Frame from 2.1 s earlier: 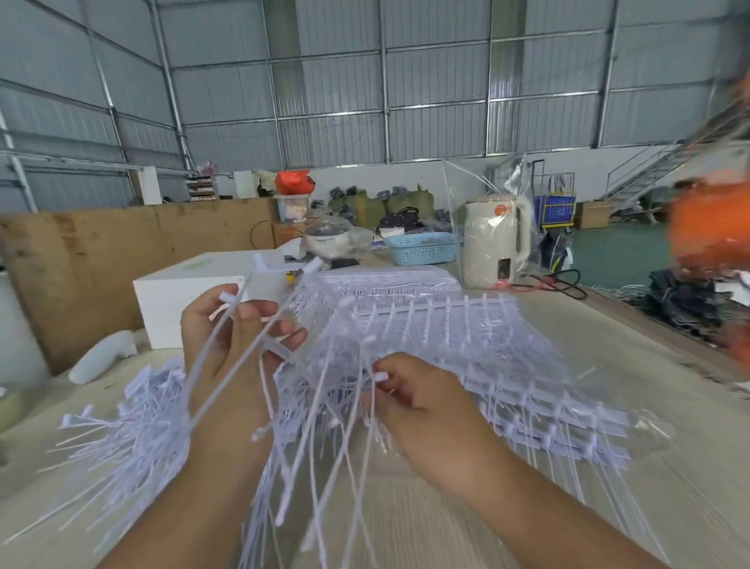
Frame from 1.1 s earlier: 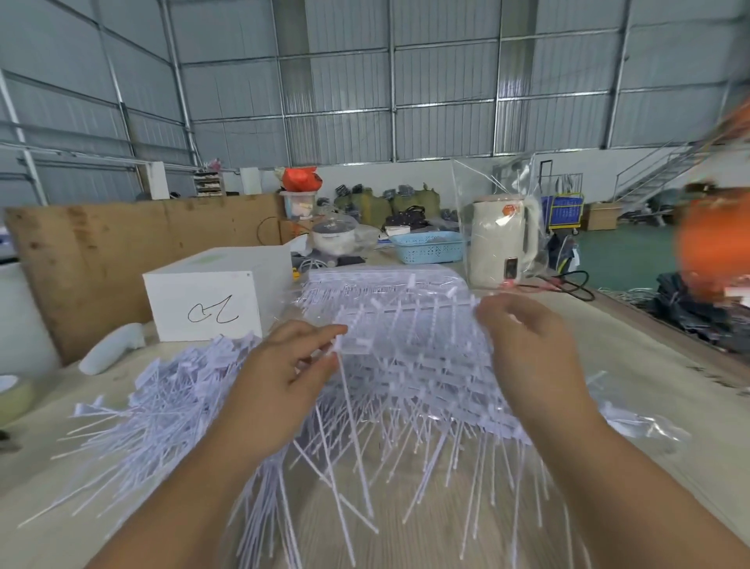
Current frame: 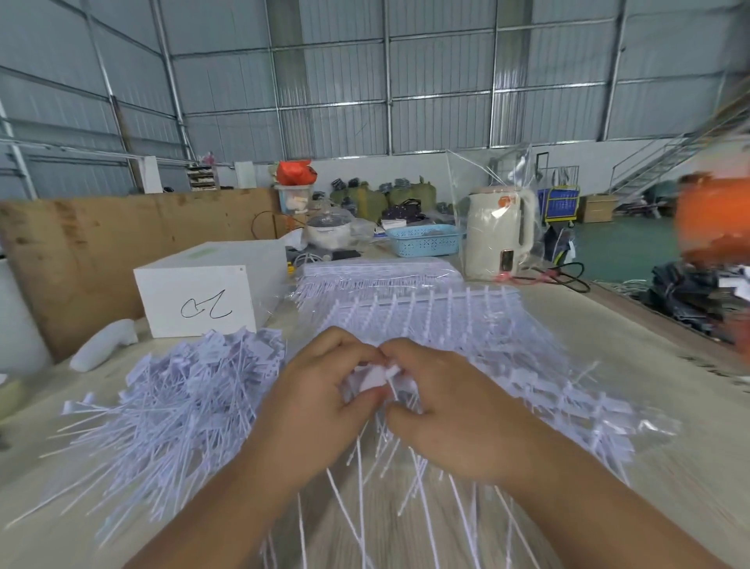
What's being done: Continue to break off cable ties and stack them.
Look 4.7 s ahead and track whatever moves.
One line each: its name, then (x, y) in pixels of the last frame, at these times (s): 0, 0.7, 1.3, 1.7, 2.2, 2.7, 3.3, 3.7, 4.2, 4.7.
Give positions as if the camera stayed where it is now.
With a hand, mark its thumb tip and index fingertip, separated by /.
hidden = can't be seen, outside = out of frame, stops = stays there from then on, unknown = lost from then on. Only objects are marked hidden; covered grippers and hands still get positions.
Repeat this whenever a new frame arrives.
strip of white cable ties: (381, 377) (375, 383) (392, 366) (385, 358) (381, 352) (384, 374) (373, 378) (377, 370) (392, 377) (383, 357)
left hand: (382, 390)/(391, 362) (388, 393)/(384, 385) (372, 372)/(377, 353) (375, 365)/(391, 346) (356, 344)/(364, 343) (351, 357)/(374, 346) (380, 380)/(394, 389) (364, 362)/(369, 385) (368, 392)/(379, 386) (371, 351)/(385, 357)
right hand: (380, 400)/(366, 376) (388, 403)/(361, 382) (387, 379)/(401, 385) (383, 366)/(395, 374) (377, 361)/(400, 374) (369, 386)/(367, 344) (365, 397)/(399, 416) (376, 381)/(389, 398) (389, 389)/(419, 409) (386, 366)/(392, 381)

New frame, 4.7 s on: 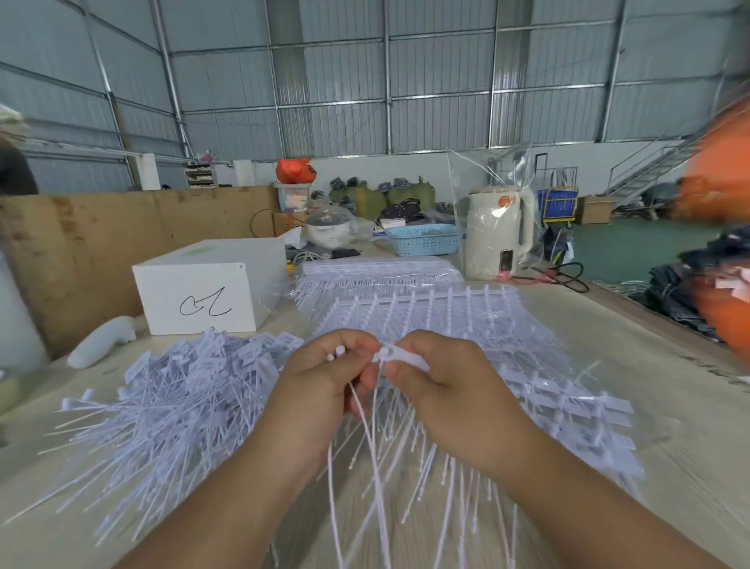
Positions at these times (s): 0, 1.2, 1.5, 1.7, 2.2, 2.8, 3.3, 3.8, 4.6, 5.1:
strip of white cable ties: (384, 354) (375, 372) (378, 375) (377, 350) (331, 357) (373, 374) (354, 391) (360, 353) (383, 347) (354, 365)
left hand: (372, 348)/(386, 354) (369, 382)/(378, 380) (372, 382)/(374, 383) (371, 339)/(377, 349) (335, 328)/(342, 327) (367, 386)/(392, 381) (367, 425)/(385, 411) (358, 362)/(357, 359) (305, 319)/(310, 313) (357, 377)/(365, 359)
right hand: (387, 363)/(393, 379) (376, 384)/(380, 382) (384, 384)/(410, 409) (379, 357)/(408, 385) (414, 314)/(432, 341) (366, 386)/(374, 330) (360, 417)/(362, 343) (394, 363)/(405, 384) (393, 341)/(413, 373) (377, 385)/(384, 380)

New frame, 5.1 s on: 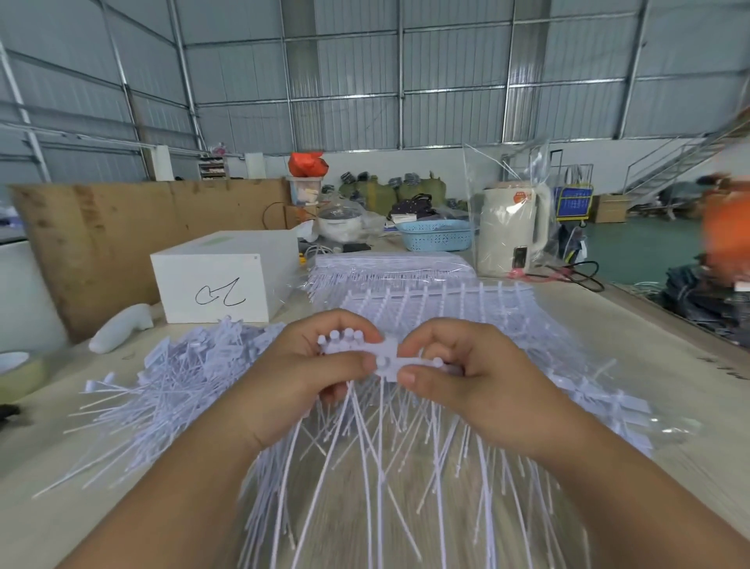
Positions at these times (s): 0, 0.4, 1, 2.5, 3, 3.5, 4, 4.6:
strip of white cable ties: (373, 354) (373, 368) (372, 350) (390, 368) (369, 377) (362, 349) (334, 334) (380, 391)
left hand: (375, 366)/(384, 349) (398, 399)/(402, 375) (389, 370)/(381, 360) (393, 389)/(424, 367) (389, 411)/(396, 393) (401, 360)/(377, 358) (378, 334)/(361, 331) (406, 370)/(413, 373)
right hand: (394, 374)/(402, 370) (391, 382)/(392, 317) (410, 353)/(433, 372) (390, 388)/(390, 340) (378, 401)/(425, 411) (393, 367)/(418, 385) (421, 330)/(425, 341) (379, 397)/(377, 374)

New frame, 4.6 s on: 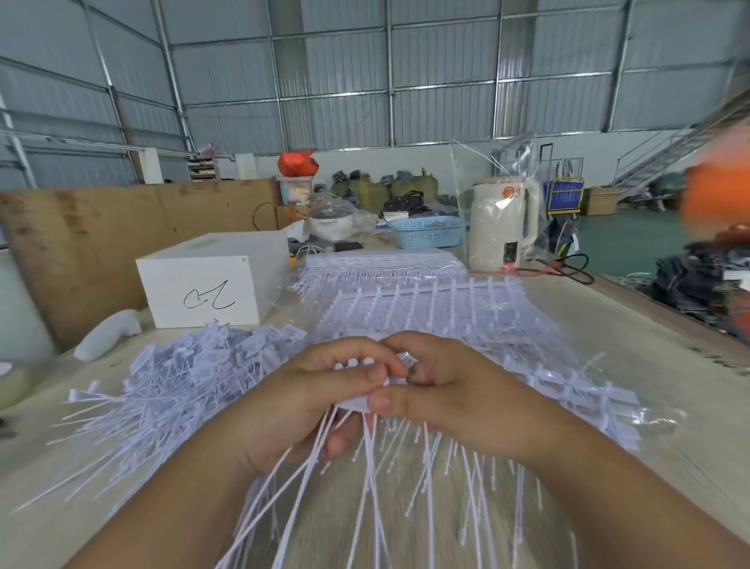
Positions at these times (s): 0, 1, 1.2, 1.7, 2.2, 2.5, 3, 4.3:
strip of white cable ties: (366, 393) (370, 366) (367, 373) (366, 340) (380, 358) (385, 381) (374, 418) (361, 348)
left hand: (391, 371)/(399, 374) (386, 386)/(387, 367) (387, 401)/(403, 382) (396, 339)/(401, 336) (415, 370)/(403, 341) (402, 406)/(413, 391) (388, 455)/(414, 445) (379, 340)/(382, 332)
right hand: (364, 399)/(363, 375) (385, 376)/(412, 392) (378, 387)/(399, 391) (395, 336)/(409, 353) (386, 357)/(394, 302) (379, 419)/(376, 314) (356, 479)/(350, 366) (380, 338)/(429, 339)

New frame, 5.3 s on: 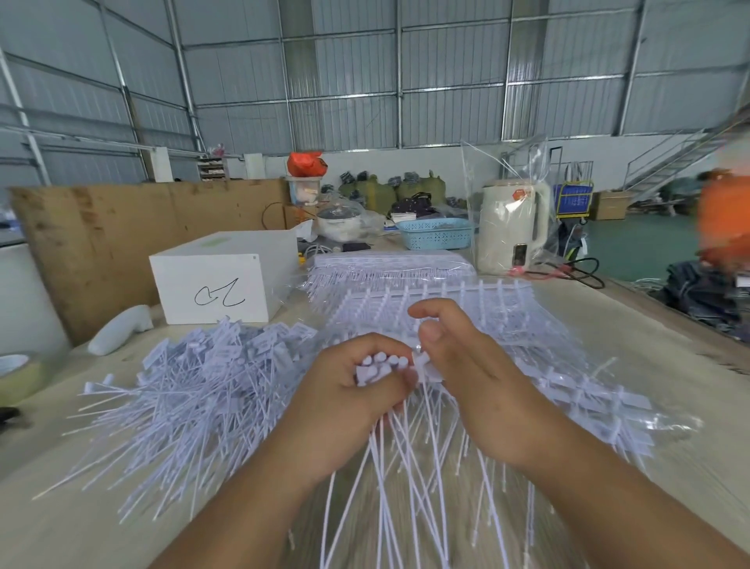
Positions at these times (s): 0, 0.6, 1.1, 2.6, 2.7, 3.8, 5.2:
strip of white cable ties: (382, 370) (383, 370) (378, 366) (374, 349) (375, 350) (386, 367) (421, 332)
left hand: (419, 372)/(426, 369) (421, 391)/(420, 364) (414, 377)/(417, 359) (383, 337)/(382, 335) (400, 345)/(393, 337) (408, 404)/(418, 356) (421, 374)/(382, 293)
right hand: (422, 333)/(397, 318) (428, 368)/(414, 354) (410, 366)/(401, 355) (400, 340)/(420, 377) (401, 341)/(422, 376) (388, 378)/(378, 347) (373, 389)/(367, 378)

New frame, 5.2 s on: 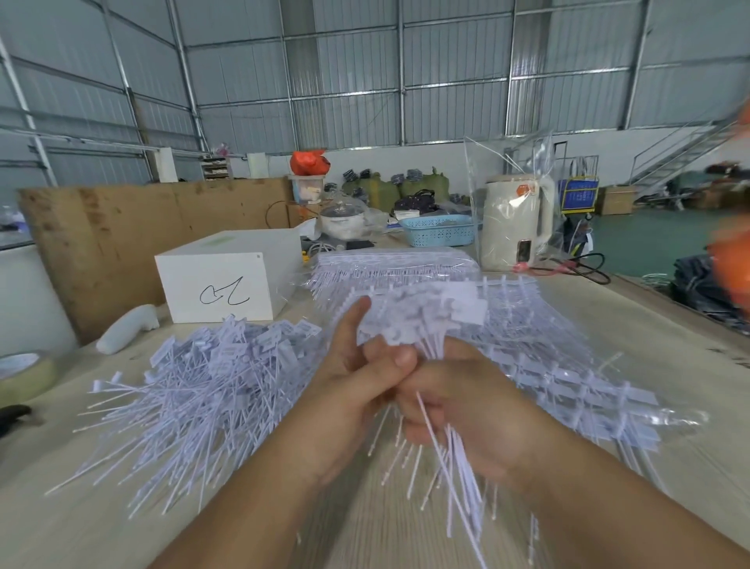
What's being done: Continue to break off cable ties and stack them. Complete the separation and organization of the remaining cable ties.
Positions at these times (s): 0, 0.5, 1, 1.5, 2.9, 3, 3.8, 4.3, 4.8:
strip of white cable ties: (424, 328) (462, 330) (291, 316) (288, 340) hidden hidden hidden hidden hidden
clear bag of cable ties: (498, 328) (498, 328) (498, 328) (498, 328) (478, 332) (477, 331) (475, 328) (482, 333) (482, 326)
strip of white cable ties: hidden hidden hidden hidden hidden hidden (534, 398) (552, 416) (546, 429)
left hand: (424, 369)/(385, 289) (439, 430)/(464, 365) (280, 350)/(282, 346) (257, 376)/(251, 346) (319, 354)/(281, 334) (329, 352)/(296, 324) (431, 390)/(418, 407) (381, 374)/(393, 377) (438, 394)/(433, 330)
right hand: (377, 385)/(371, 374) (411, 322)/(406, 359) (395, 410)/(398, 398) (400, 415)/(412, 439) (475, 422)/(473, 378) (468, 420)/(460, 367) (424, 398)/(414, 386) (445, 400)/(432, 376) (439, 402)/(432, 398)

